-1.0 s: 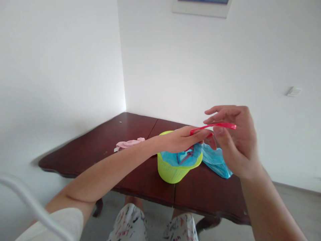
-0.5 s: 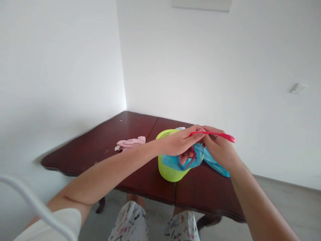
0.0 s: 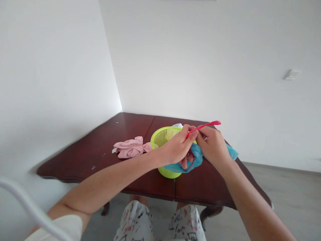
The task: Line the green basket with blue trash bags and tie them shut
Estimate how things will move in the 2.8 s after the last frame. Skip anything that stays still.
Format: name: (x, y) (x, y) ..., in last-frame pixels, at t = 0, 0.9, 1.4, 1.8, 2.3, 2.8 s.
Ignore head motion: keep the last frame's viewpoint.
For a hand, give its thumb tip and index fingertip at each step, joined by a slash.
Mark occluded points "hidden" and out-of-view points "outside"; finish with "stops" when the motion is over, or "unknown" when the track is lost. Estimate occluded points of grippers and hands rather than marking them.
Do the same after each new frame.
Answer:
filled blue trash bag with red drawstring: (185, 161) (177, 150) (173, 149) (175, 155) (189, 162) (193, 165)
left hand: (203, 131)/(197, 138) (187, 122)/(195, 134) (185, 119)/(193, 134) (185, 128)/(192, 118) (196, 154)/(215, 136) (193, 170)/(214, 144)
right hand: (193, 131)/(198, 141) (191, 152)/(187, 162) (184, 157)/(191, 168) (182, 141)/(179, 135) (188, 136)/(183, 136) unknown

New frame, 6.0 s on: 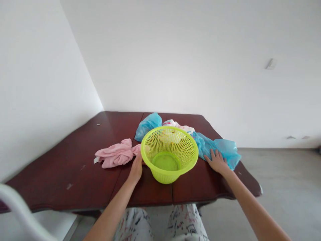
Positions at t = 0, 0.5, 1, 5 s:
empty blue trash bag with red drawstring: (218, 149) (231, 182) (206, 193) (171, 155)
left hand: (143, 152)/(148, 153) (142, 154)/(143, 158) (169, 203)/(172, 205) (162, 147)/(160, 130)
right hand: (204, 154)/(210, 150) (207, 177)/(208, 169) (205, 196)/(198, 193) (185, 142)/(182, 140)

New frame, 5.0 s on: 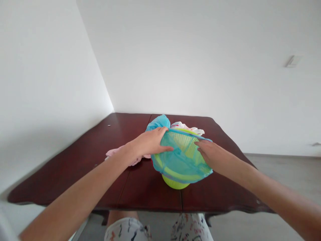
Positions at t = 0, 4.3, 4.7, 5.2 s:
empty blue trash bag with red drawstring: (182, 159) (194, 168) (192, 168) (191, 167)
white plastic bag with orange print: (187, 128) hidden hidden (177, 154)
left hand: (172, 151)/(169, 132) (177, 173)/(173, 172) stops

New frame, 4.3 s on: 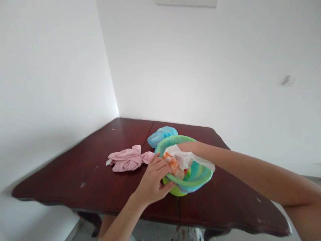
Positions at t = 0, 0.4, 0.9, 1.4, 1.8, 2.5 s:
empty blue trash bag with red drawstring: (193, 175) (191, 176) (190, 175) (191, 176) (184, 178) (188, 171)
white plastic bag with orange print: hidden hidden (177, 161) (189, 159) stops
left hand: (177, 180)/(173, 179) (178, 179)/(174, 177) (176, 178)/(175, 179) (163, 179)/(153, 158) (162, 176)/(163, 175) (161, 162)/(159, 165)

